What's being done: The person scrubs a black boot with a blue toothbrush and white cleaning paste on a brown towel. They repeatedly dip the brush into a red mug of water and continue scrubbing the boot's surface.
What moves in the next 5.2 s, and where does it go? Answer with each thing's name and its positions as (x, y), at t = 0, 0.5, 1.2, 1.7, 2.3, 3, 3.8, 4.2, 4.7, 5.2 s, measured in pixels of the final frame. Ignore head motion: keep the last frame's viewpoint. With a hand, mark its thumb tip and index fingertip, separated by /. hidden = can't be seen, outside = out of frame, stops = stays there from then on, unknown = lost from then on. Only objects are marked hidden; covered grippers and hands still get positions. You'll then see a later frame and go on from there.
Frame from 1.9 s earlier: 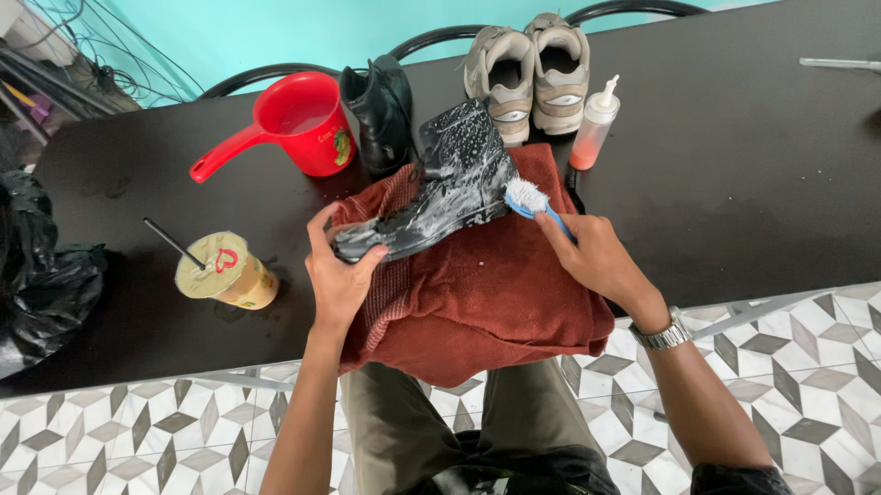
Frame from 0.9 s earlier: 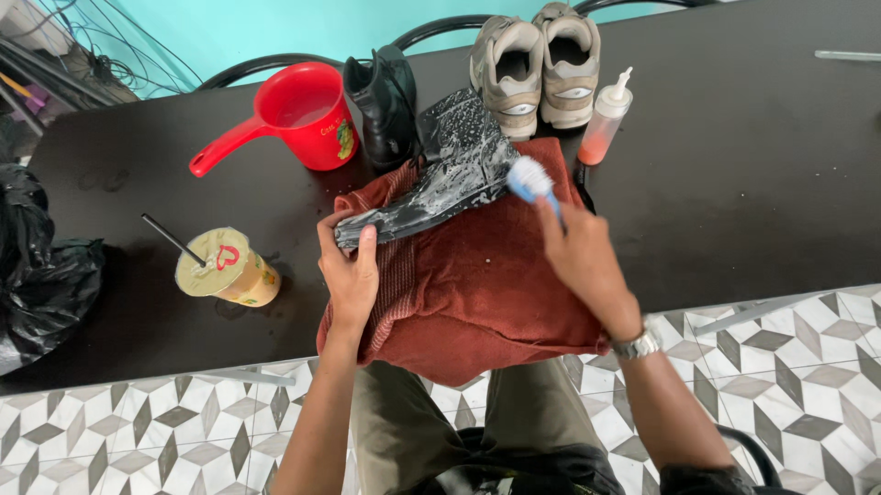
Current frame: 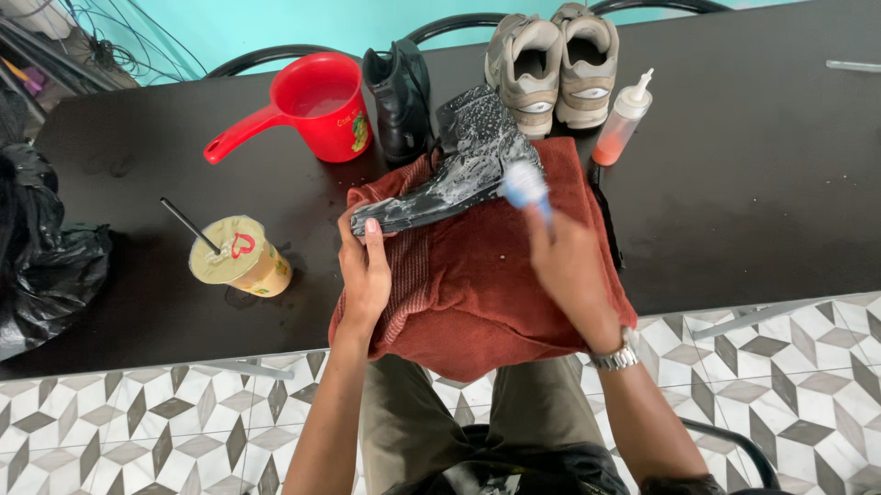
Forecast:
blue brush with white bristles: (545, 214) (535, 217) (426, 262) (480, 250) (484, 225) (569, 211) (586, 211) (567, 222) (567, 214) (570, 209)
left hand: (364, 223)/(364, 205) (352, 226)/(363, 202) (354, 228)/(369, 200) (351, 235)/(369, 210) (351, 238)/(370, 215) (375, 233)/(364, 212) (372, 230)/(362, 209) stops
right hand: (532, 213)/(543, 248) (526, 211)/(533, 253) (406, 263)/(426, 291) (459, 250)/(475, 280) (464, 219)/(488, 257) (558, 206)/(575, 249) (577, 205)/(592, 250) (555, 214)/(565, 253) (552, 212)/(562, 246) (555, 205)/(567, 241)

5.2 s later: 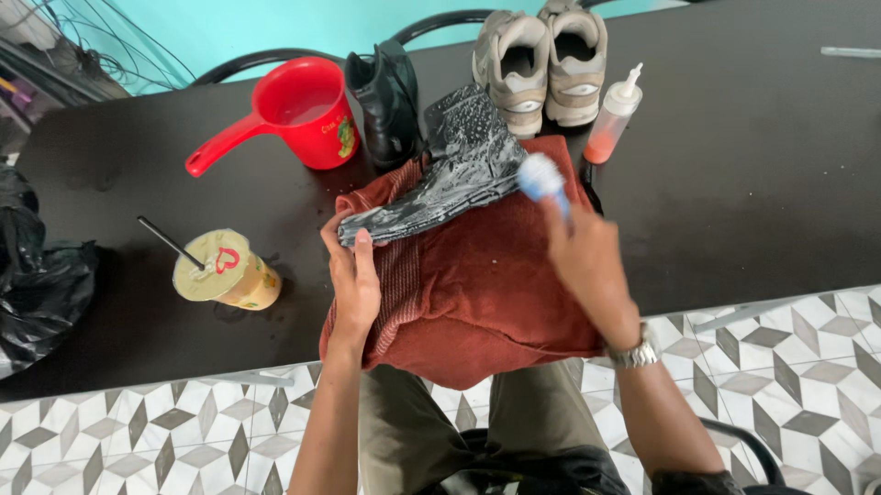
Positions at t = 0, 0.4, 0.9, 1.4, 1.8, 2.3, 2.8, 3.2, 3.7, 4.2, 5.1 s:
soapy black boot: (452, 177) (454, 175) (455, 176) (452, 178) (450, 178) (449, 182) (453, 183) (454, 183) (457, 183) (457, 183) (485, 209)
blue brush with white bristles: (562, 209) (538, 228) (549, 228) (573, 212) (517, 236) (544, 229) (552, 202) (547, 189) (556, 166) (557, 157) (592, 234)
left hand: (357, 238)/(350, 219) (357, 237)/(351, 218) (358, 239)/(349, 219) (356, 236)/(348, 216) (355, 237)/(348, 219) (359, 243)/(348, 220) (359, 242)/(346, 218) (357, 242)/(344, 218) (356, 241)/(343, 215) (361, 241)/(344, 214) (492, 202)/(466, 158)
right hand: (547, 206)/(560, 242) (521, 223)/(539, 256) (531, 222)/(546, 257) (557, 206)/(567, 243) (496, 233)/(512, 263) (529, 222)/(540, 259) (533, 195)/(553, 231) (528, 185)/(548, 222) (538, 163)/(562, 199) (542, 155)/(567, 191) (577, 230)/(598, 273)

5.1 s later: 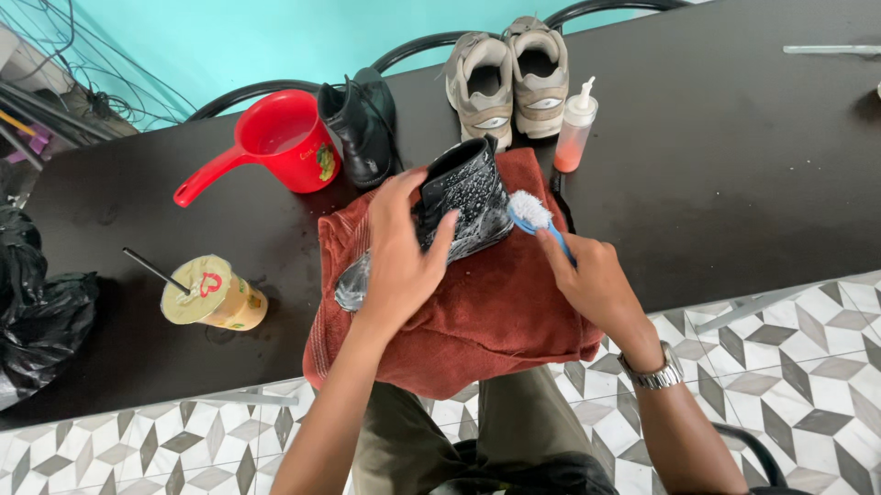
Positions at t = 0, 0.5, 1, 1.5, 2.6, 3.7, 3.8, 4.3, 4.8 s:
soapy black boot: (447, 223) (433, 211) (432, 234) (435, 246) (432, 253) (384, 221) (393, 219) (383, 223) (377, 225)
blue brush with white bristles: (560, 241) (575, 251) (558, 253) (585, 263) (503, 299) (461, 250) (458, 249) (413, 253) (393, 270)
left hand: (452, 216)/(426, 176) (421, 163)/(422, 145) (440, 181)/(439, 166) (448, 210)/(449, 195) (368, 222)/(390, 229) (315, 214)/(329, 221) (324, 215)/(330, 227) (313, 225)/(326, 259) (313, 214)/(331, 242)
right hand: (545, 237)/(568, 278) (560, 244)/(582, 284) (533, 247)/(555, 270) (566, 264)/(595, 296) (476, 293)/(486, 331) (450, 239)/(468, 276) (448, 239)/(462, 274) (392, 248)/(433, 277) (354, 260)/(403, 286)

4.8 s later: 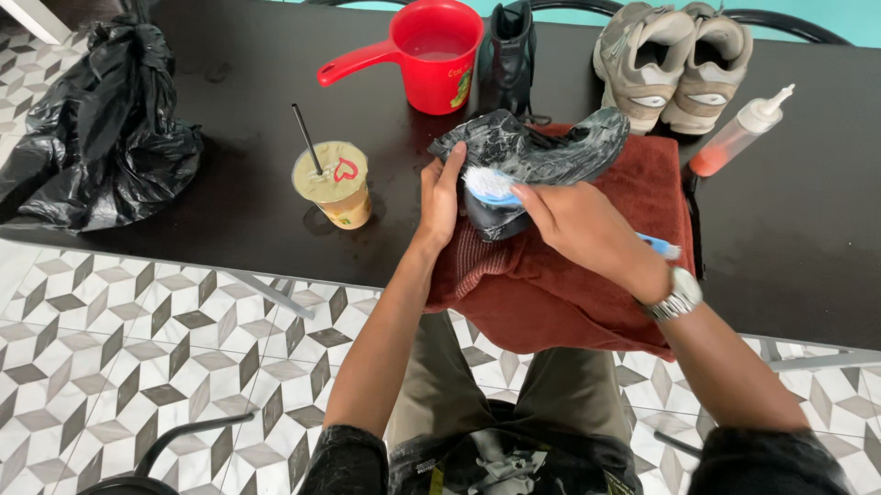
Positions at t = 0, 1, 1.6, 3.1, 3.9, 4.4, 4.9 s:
soapy black boot: (523, 162) (523, 168) (524, 165) (527, 169) (534, 170) (534, 167) (565, 193)
blue brush with white bristles: (551, 209) (557, 242) (600, 229) (552, 248) (558, 253) (565, 259) (683, 230)
left hand: (465, 131)/(469, 166) (465, 141)/(468, 172) (466, 129)/(474, 161) (464, 140)/(475, 160) (468, 151)/(458, 160) (473, 148)/(485, 163) (534, 194)/(500, 213)
right hand: (516, 187)/(551, 228) (522, 234)/(544, 253) (583, 209)/(601, 248) (506, 241)/(538, 252) (509, 244)/(541, 252) (515, 250)/(550, 261) (661, 244)/(656, 247)

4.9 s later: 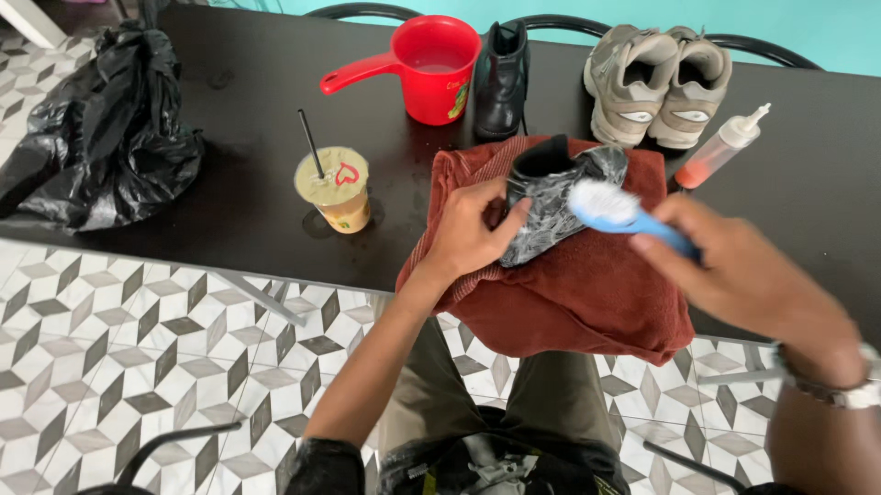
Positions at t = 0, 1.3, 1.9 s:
blue brush with white bristles: (666, 235) (468, 36) (475, 21)
left hand: (527, 201)/(494, 219) (432, 112)/(409, 57) (434, 113)/(411, 56)
right hand: (646, 249)/(642, 252) (430, 41)/(449, 46) (437, 24)/(452, 27)

